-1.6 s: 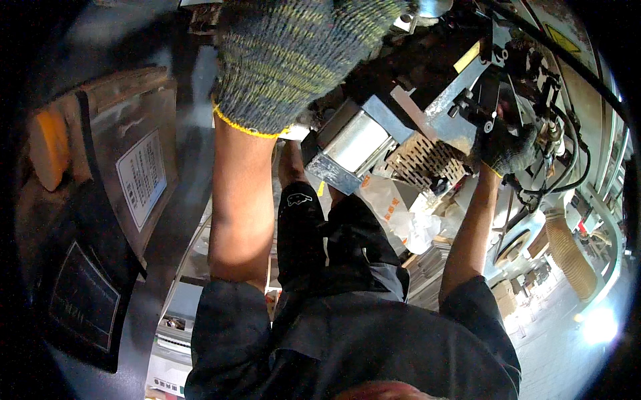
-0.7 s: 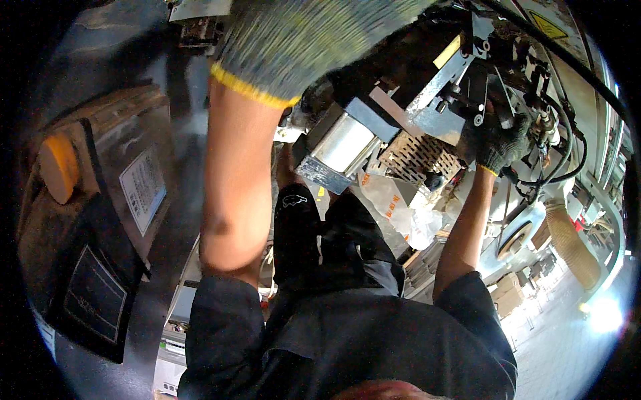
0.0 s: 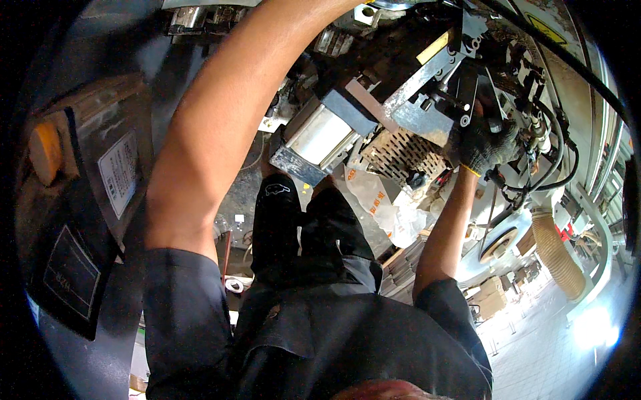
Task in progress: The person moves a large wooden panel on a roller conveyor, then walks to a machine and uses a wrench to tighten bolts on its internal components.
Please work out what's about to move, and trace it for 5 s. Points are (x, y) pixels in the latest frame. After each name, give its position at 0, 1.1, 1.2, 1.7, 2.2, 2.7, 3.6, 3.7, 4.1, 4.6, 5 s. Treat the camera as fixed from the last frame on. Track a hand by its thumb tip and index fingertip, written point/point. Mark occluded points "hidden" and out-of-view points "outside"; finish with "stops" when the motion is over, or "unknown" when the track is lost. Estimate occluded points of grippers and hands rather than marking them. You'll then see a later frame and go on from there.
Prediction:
left hand: outside outside outside outside outside outside outside outside outside outside (310, 78)/(313, 68)

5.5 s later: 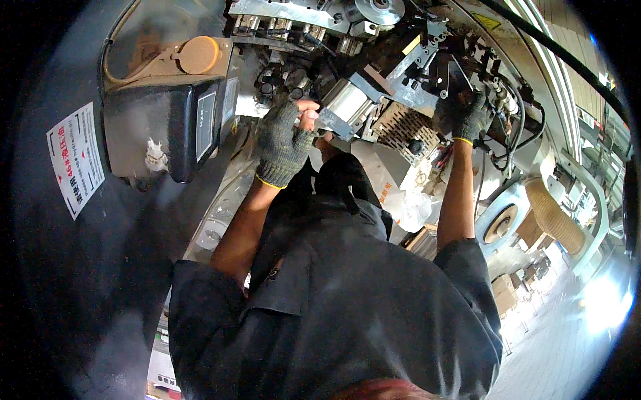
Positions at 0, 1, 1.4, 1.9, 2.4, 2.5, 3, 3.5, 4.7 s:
left hand: (313, 111)/(312, 106) (300, 111)/(300, 106) (337, 92)/(326, 75) (362, 90)/(336, 61) (361, 95)/(344, 71) (360, 95)/(344, 71) (358, 93)/(343, 71) (355, 89)/(341, 70) (325, 70)/(296, 53)
right hand: (456, 93)/(481, 87) (454, 92)/(471, 96) (451, 89)/(466, 92) (453, 88)/(477, 91) (461, 96)/(478, 94) (461, 97)/(477, 95) (460, 99)/(477, 93) (458, 100)/(474, 92) (421, 145)/(422, 147)

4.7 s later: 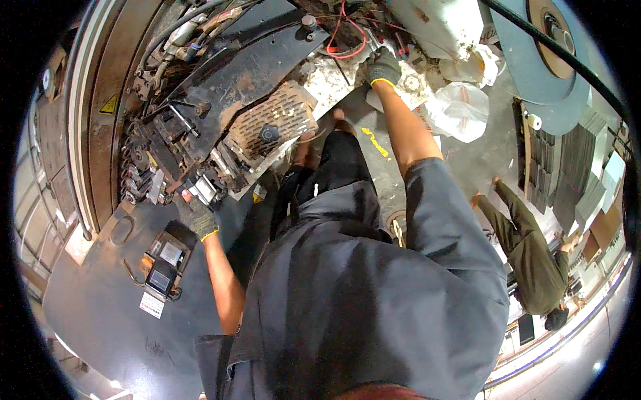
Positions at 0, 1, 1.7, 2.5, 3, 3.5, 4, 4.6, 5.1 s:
small silver open-end wrench: hidden (305, 140) (149, 173) (146, 153) (126, 175) (154, 125) (159, 115) (157, 114) hidden
steel wrench: hidden (314, 140) (154, 159) (153, 140) (148, 141) (142, 118) (136, 127) (137, 126) (138, 120)
left hand: (184, 191)/(179, 191) (246, 171)/(242, 147) (153, 192)/(158, 186) (142, 155)/(143, 153) (119, 173)/(126, 170) (151, 128)/(158, 126) (159, 119)/(162, 118) (151, 125)/(154, 121) (155, 164)/(165, 156)
right hand: (372, 56)/(378, 55) (328, 144)/(324, 141) (154, 157)/(158, 152) (147, 144)/(148, 137) (152, 154)/(150, 139) (148, 125)/(142, 116) (140, 130)/(136, 122) (140, 125)/(137, 122) (142, 125)/(141, 119)

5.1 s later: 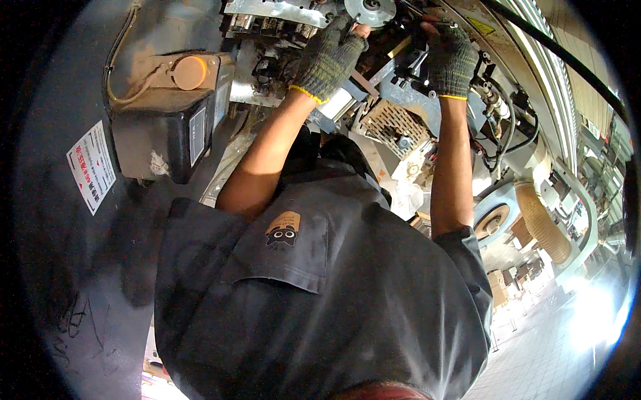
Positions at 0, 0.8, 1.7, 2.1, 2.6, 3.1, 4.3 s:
steel wrench: (431, 22) (434, 23) (445, 27) (450, 29) stops
left hand: (367, 33)/(357, 33) (414, 133)/(411, 121) (440, 140)/(444, 136) (392, 16)/(383, 16) (402, 24)/(398, 21) (403, 7)/(400, 5) outside
right hand: (424, 27)/(427, 22) (427, 30)/(430, 22) (432, 33)/(430, 24) (440, 36)/(435, 27) stops

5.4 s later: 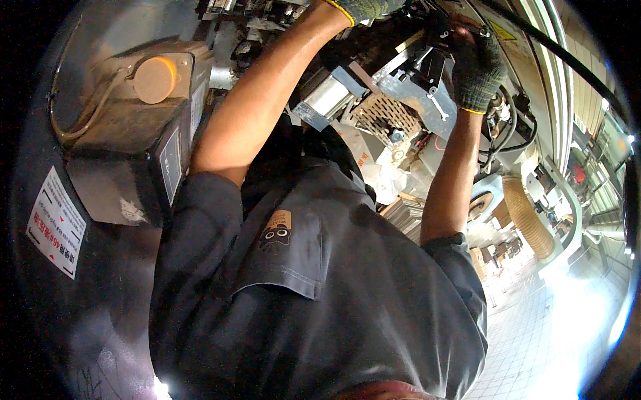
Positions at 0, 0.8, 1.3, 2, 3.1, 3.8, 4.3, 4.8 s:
left hand: outside outside outside outside outside outside (403, 7)/(399, 8) outside
right hand: (455, 31)/(461, 23) (455, 24)/(462, 24) (457, 20)/(463, 20) (455, 29)/(461, 18) (463, 27)/(463, 19) (463, 21)/(462, 22) (465, 21)/(463, 23) (456, 21)/(456, 22)

